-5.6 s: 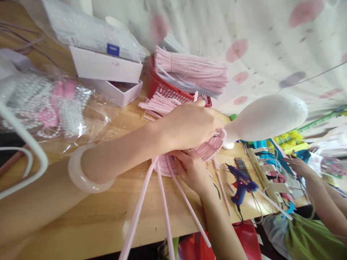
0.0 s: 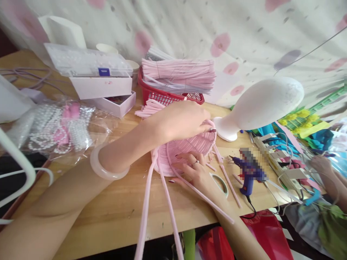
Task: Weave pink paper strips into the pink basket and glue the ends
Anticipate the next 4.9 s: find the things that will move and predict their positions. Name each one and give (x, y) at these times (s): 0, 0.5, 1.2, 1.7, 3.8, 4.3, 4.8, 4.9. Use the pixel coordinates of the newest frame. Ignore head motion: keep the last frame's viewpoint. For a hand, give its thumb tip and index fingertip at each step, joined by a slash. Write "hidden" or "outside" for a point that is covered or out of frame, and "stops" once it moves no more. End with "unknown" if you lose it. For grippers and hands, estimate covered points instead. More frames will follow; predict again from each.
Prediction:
left hand: (210, 126)/(203, 128) (212, 129)/(205, 131) (213, 130)/(209, 134) (212, 132)/(209, 136) (213, 131)/(209, 131) unknown
right hand: (173, 177)/(174, 169) (172, 179)/(173, 171) (169, 178)/(173, 159) (168, 181)/(172, 162) (172, 183)/(176, 171) (173, 183)/(177, 174) (183, 192)/(180, 183) (187, 190)/(185, 179)

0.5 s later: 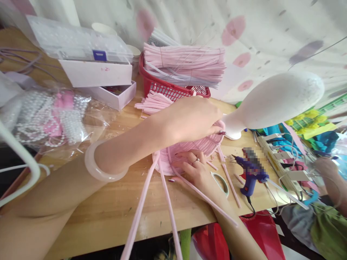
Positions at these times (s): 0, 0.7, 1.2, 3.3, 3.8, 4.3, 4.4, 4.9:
left hand: (219, 127)/(210, 129) (220, 129)/(215, 132) (220, 130)/(215, 134) (221, 130)/(215, 129) unknown
right hand: (172, 177)/(173, 169) (169, 176)/(173, 156) (167, 180)/(173, 160) (171, 181)/(176, 170) (172, 181)/(178, 173) (183, 191)/(181, 183) (187, 189)/(186, 179) (193, 159)/(208, 150)

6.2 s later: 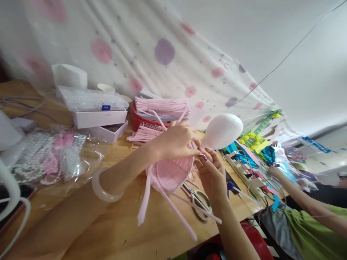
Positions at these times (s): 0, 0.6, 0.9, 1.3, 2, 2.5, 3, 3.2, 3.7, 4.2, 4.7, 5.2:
pink woven basket: (171, 163) (172, 160) (170, 157) (168, 153) (167, 155) (169, 169) stops
left hand: (199, 150)/(200, 148) (200, 153)/(194, 157) (198, 149)/(195, 153) (170, 104)/(165, 118) (174, 130)/(173, 133) (185, 145)/(178, 148) (186, 146)/(177, 147) (189, 149)/(178, 149) (191, 151)/(178, 149) (188, 149)/(178, 149) stops
right hand: (202, 157)/(206, 150) (204, 162)/(209, 148) (202, 163)/(209, 148) (192, 162)/(198, 153) (187, 160)/(182, 158) (166, 175)/(159, 171) (164, 174)/(157, 168) (165, 174)/(158, 167) (164, 177)/(158, 171) (162, 178)/(158, 175) (162, 180)/(160, 180) (164, 183)/(161, 184)

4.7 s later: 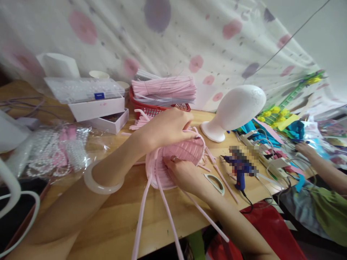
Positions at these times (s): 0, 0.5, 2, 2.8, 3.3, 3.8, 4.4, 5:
pink woven basket: (175, 156) (175, 156) (175, 155) (177, 156) (177, 156) (176, 156) (182, 145) (183, 147)
left hand: (194, 133)/(182, 133) (193, 132)/(183, 133) (195, 133)/(184, 131) (198, 134)/(186, 132) (198, 136)/(186, 133) (197, 133)/(185, 130) (202, 160)/(186, 161) (209, 157)/(192, 161)
right hand: (170, 166)/(168, 166) (172, 169)/(170, 170) (179, 176)/(173, 179) (184, 179)/(175, 180) (182, 182)/(176, 185) (186, 176)/(182, 181) (212, 167)/(197, 166) (226, 155)/(216, 157)

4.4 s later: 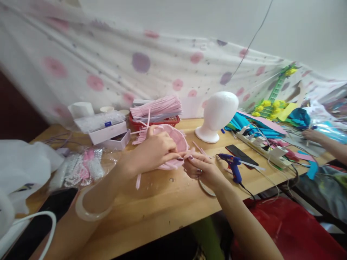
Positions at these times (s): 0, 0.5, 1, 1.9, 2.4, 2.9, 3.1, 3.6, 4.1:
left hand: (182, 154)/(173, 159) (185, 151)/(176, 157) (178, 150)/(171, 155) (207, 65)/(189, 84) (186, 57)/(172, 87) (98, 83)/(94, 93) (91, 96)/(96, 104) outside (26, 165)/(9, 171)
right hand: (188, 158)/(180, 161) (202, 148)/(198, 153) (182, 161)/(183, 172) (222, 76)/(213, 80) (202, 95)/(189, 94) (201, 138)/(199, 136) (203, 172)/(202, 155) (60, 204)/(66, 169) (82, 184)/(90, 179)

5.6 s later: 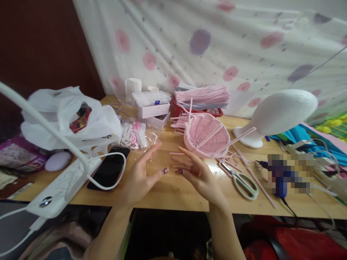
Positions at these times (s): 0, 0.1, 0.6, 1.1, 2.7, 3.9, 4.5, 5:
pink woven basket: (207, 135) (207, 135) (207, 135) (207, 135) (206, 153) (205, 153) (207, 154) (207, 155)
left hand: (167, 170)/(161, 144) (173, 170)/(169, 149) (175, 163)/(175, 160) (164, 153)/(165, 161) (163, 144)/(161, 132) (196, 166)/(198, 168) (202, 175)/(205, 179) (206, 181)/(211, 184)
right hand: (181, 170)/(179, 147) (181, 174)/(178, 150) (187, 177)/(181, 161) (235, 158)/(229, 161) (222, 164)/(216, 165) (220, 165)/(214, 161) (220, 166)/(215, 163) (221, 167)/(215, 167)

